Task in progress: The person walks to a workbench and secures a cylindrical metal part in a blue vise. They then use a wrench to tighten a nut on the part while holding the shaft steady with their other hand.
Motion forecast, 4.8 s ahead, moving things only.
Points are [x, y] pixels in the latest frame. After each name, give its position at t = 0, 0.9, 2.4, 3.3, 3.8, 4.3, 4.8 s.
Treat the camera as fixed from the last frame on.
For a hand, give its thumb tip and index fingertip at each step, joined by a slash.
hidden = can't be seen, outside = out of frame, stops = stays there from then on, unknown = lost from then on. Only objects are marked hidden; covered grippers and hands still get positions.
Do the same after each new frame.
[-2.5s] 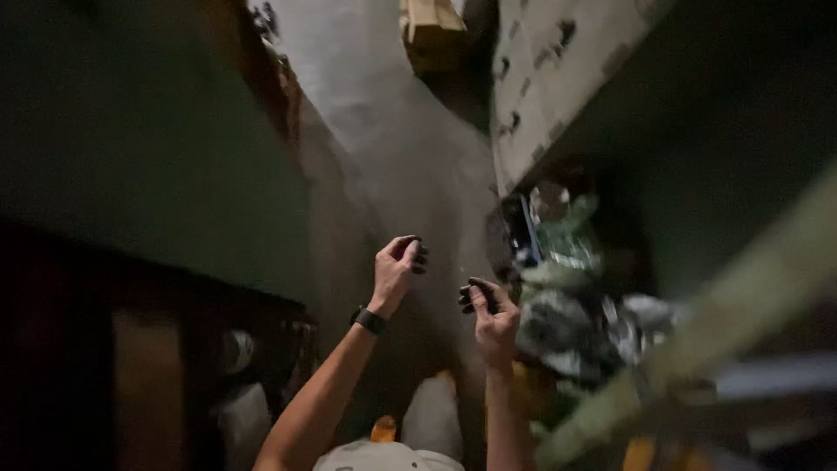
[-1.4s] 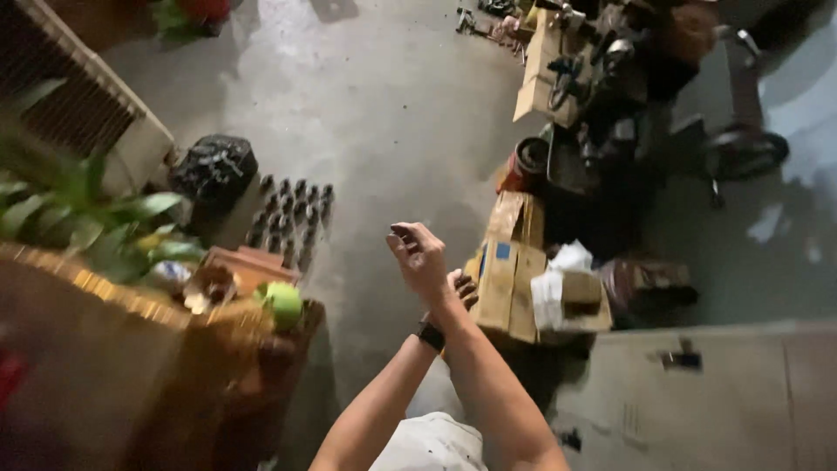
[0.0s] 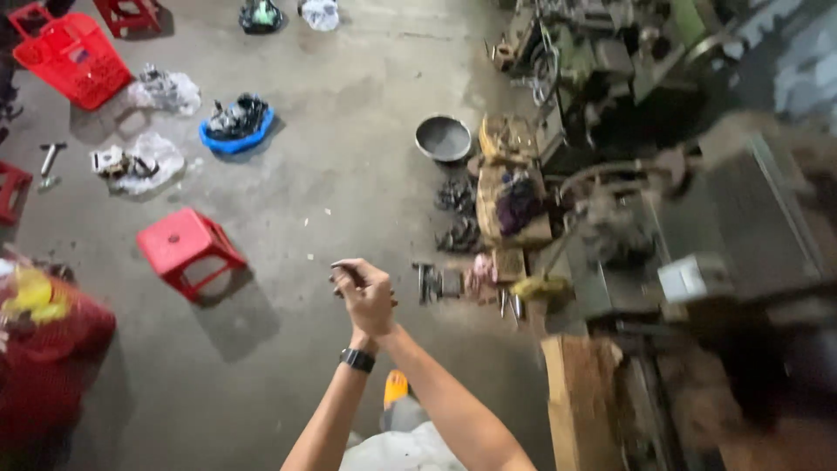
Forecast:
left hand: [359, 292]/[367, 292] outside outside outside outside outside outside
right hand: [338, 271]/[336, 268] outside outside outside outside unknown

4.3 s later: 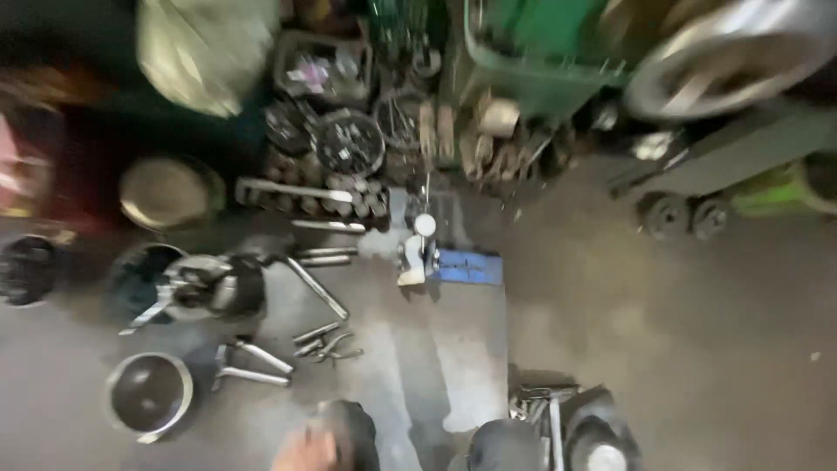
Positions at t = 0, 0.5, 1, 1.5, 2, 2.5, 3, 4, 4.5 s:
blue roller stand (vise): [455, 266] [455, 266] [448, 263] [458, 298] [459, 297] [458, 301] [456, 298] [464, 305] [460, 309]
left hand: [334, 404]/[333, 391] [404, 290]/[387, 257] [410, 272]/[407, 236] [423, 309]/[421, 277] [419, 325]/[408, 290] [431, 320]/[414, 287] [426, 313]/[415, 282] [430, 320]/[417, 284] [430, 320]/[417, 284]

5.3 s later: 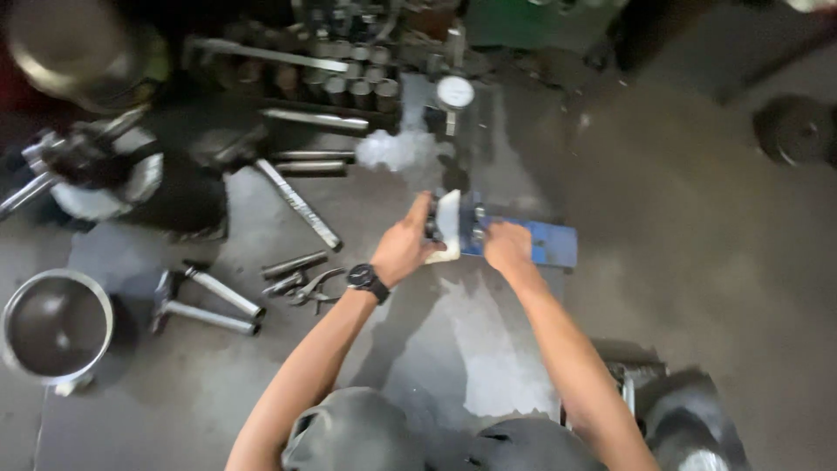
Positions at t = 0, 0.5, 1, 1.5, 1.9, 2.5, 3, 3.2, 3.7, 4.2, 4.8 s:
metal crankshaft with connecting rod: [81, 157] [81, 157] [81, 154] [246, 216] [453, 211] [455, 224] stops
left hand: [442, 247]/[425, 190] [216, 212]/[182, 200] [47, 193]/[16, 174] [186, 199]/[185, 176] [467, 216]/[476, 177] [429, 231]/[425, 207] [422, 223]/[428, 218] [423, 224]/[425, 211] [435, 228]/[424, 209] stops
right hand: [485, 233]/[493, 235] [429, 155]/[424, 147] [262, 226]/[261, 214] [359, 209]/[352, 175] [460, 219]/[459, 193] [465, 213]/[469, 206] [457, 211]/[461, 203] [463, 204]/[471, 182] [464, 192]/[478, 175] [466, 200]/[478, 180] [458, 203]/[470, 183]

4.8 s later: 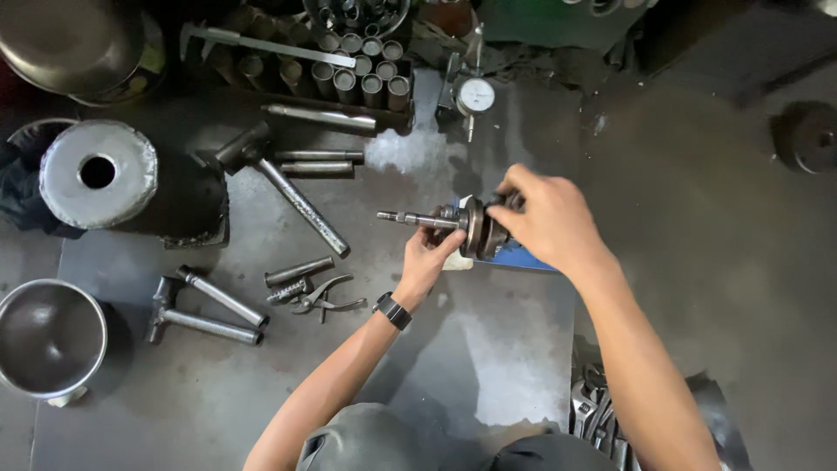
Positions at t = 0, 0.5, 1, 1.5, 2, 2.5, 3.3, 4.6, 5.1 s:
blue roller stand (vise): [510, 254] [510, 254] [510, 254] [510, 254] [510, 254] [510, 254] [510, 254] [497, 187] [515, 196]
metal crankshaft with connecting rod: [477, 228] [479, 226] [480, 228] [481, 231] [450, 235] [61, 200] [62, 154] stops
left hand: [459, 234]/[447, 215] [448, 239]/[440, 215] [379, 223]/[377, 210] [380, 226]/[375, 212] [375, 260]/[376, 250] [259, 305]/[263, 295] [341, 267]/[339, 250] [430, 201]/[418, 169] [469, 281]/[469, 269]
right hand: [494, 213]/[508, 191] [483, 216]/[486, 194] [492, 204]/[500, 181] [492, 209]/[500, 187] [418, 240]/[433, 217] outside [193, 140]/[150, 107] [556, 234]/[578, 198] unknown

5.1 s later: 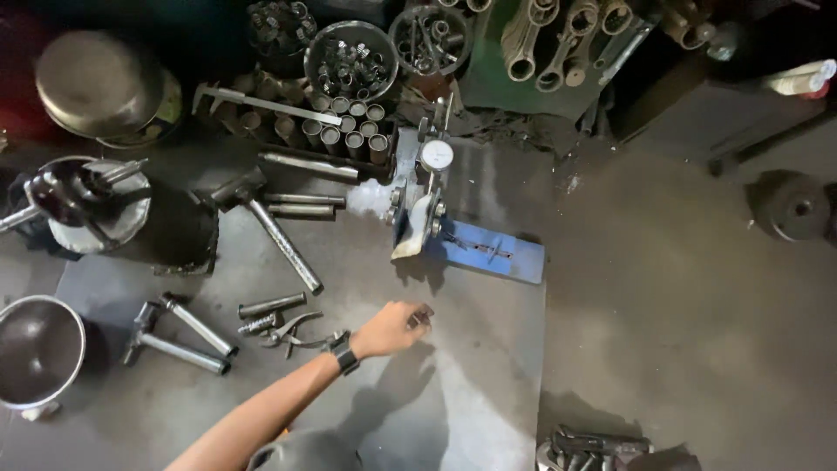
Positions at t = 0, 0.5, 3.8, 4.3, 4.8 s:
T-shaped metal puller tool: [604, 446] [648, 391] [376, 316] [170, 327] [70, 287]
adjustable wrench: hidden hidden hidden [432, 325] [356, 317]
left hand: [425, 328]/[428, 316] [409, 302]/[416, 289] [389, 334]/[363, 308] [197, 339]/[171, 324] [128, 303]/[105, 289]

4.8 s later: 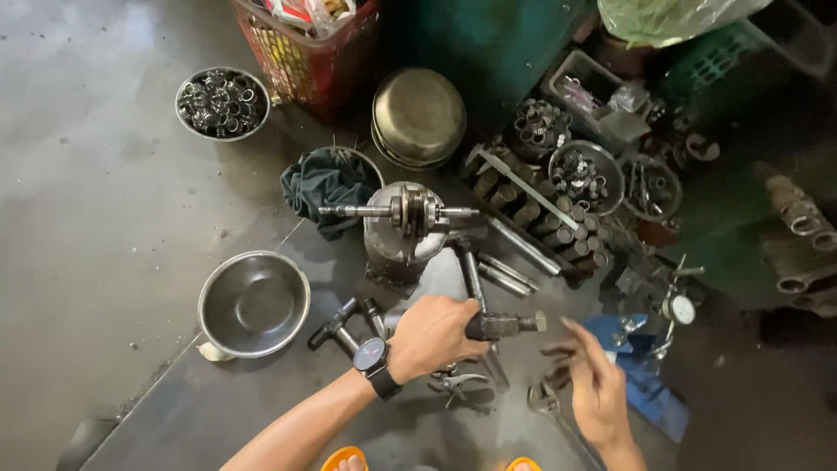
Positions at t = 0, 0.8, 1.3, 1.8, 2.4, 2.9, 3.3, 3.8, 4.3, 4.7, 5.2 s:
metal crankshaft with connecting rod: [411, 212] [411, 212] [411, 212] [402, 204] [410, 207] [399, 200] stops
T-shaped metal puller tool: [481, 326] [555, 296] [550, 304] [557, 181] [487, 190] [494, 210] [492, 211] stops
left hand: [487, 347]/[462, 323] [562, 314]/[534, 292] [555, 323]/[533, 291] [352, 212]/[353, 202] [366, 193]/[365, 164] [462, 221]/[466, 204] stops
right hand: [568, 354]/[565, 330] [620, 304]/[608, 282] [512, 340]/[518, 307] [530, 207]/[541, 228] [478, 219]/[489, 219] [472, 238]/[480, 245] [468, 240]/[477, 243] [515, 257]/[507, 245] [552, 213]/[547, 211] stops

